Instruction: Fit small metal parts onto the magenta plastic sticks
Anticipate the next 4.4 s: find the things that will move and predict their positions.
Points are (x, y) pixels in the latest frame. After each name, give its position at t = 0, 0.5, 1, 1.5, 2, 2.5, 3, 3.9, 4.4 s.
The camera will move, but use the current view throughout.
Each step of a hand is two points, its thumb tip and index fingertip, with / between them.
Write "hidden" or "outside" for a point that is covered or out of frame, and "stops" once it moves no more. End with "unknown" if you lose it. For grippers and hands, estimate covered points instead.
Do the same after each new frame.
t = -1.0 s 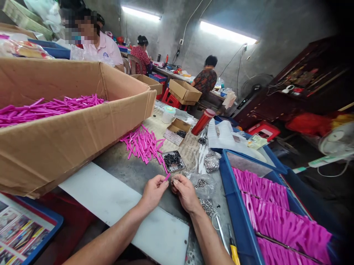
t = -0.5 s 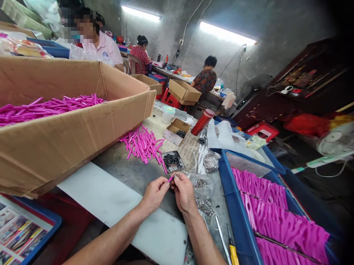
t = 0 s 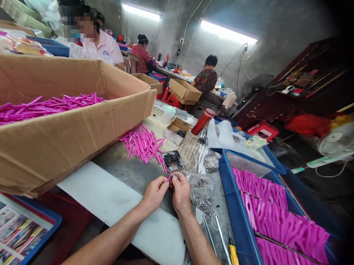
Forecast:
right hand: (174, 176)/(173, 177) (174, 176)/(173, 176) (202, 179)/(200, 177) (201, 183)/(197, 186) (199, 183)/(196, 185) (200, 183)/(200, 189) (189, 194)/(187, 199) (180, 199)/(176, 200) (179, 199)/(175, 201)

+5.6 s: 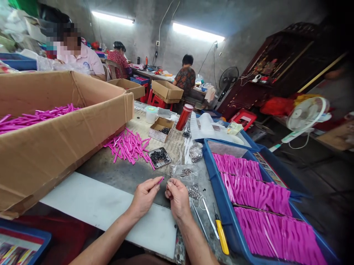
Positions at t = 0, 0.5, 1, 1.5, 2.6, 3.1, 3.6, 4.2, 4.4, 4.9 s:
magenta plastic stick: (160, 181) (166, 185) (166, 185) (167, 185) (166, 189) stops
left hand: (159, 186)/(165, 178) (163, 191)/(169, 183) (164, 191)/(170, 183) (165, 192)/(171, 184) stops
right hand: (168, 182)/(169, 184) (170, 184)/(169, 187) (169, 185)/(168, 187) (170, 185)/(169, 187) (170, 184)/(169, 191) stops

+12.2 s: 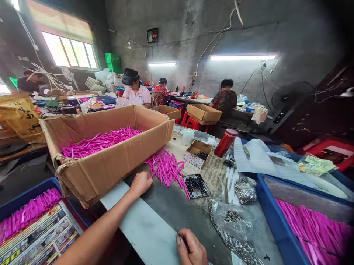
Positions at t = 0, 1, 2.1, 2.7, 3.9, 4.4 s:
magenta plastic stick: (153, 174) (182, 257) (188, 198) stops
left hand: (152, 177)/(151, 179) (191, 260)/(187, 263) (185, 202)/(186, 205) stops
right hand: (179, 237)/(178, 245) (193, 236)/(190, 240) (216, 195)/(211, 195) (200, 190)/(198, 192) (194, 190)/(192, 189) (195, 190)/(192, 190)

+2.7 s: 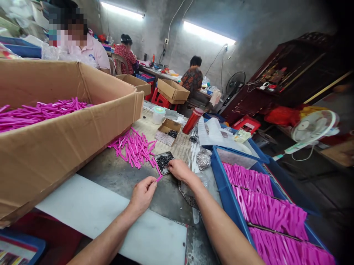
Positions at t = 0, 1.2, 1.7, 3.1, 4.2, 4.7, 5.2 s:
right hand: (170, 168)/(168, 170) (165, 169)/(162, 168) (165, 169)/(162, 169) (164, 169)/(163, 170) (163, 171)/(163, 173) (159, 173)/(160, 175) (159, 173)/(159, 174)

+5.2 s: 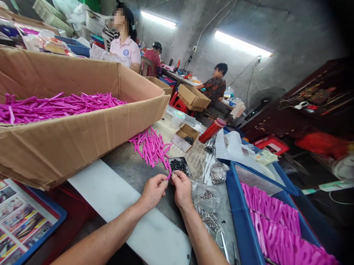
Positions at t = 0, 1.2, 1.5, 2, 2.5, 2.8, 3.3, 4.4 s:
left hand: (167, 182)/(168, 185) (169, 182)/(168, 185) (170, 182)/(169, 183) (170, 183)/(169, 184) (170, 183)/(169, 184) (170, 183)/(170, 185) (170, 184)/(169, 188) (171, 188)/(174, 181)
right hand: (173, 175)/(173, 176) (212, 185)/(208, 182) (211, 192)/(206, 194) (203, 193)/(200, 193) (208, 193)/(204, 195) (197, 201)/(192, 205) (187, 206)/(184, 209) (186, 201)/(183, 204)

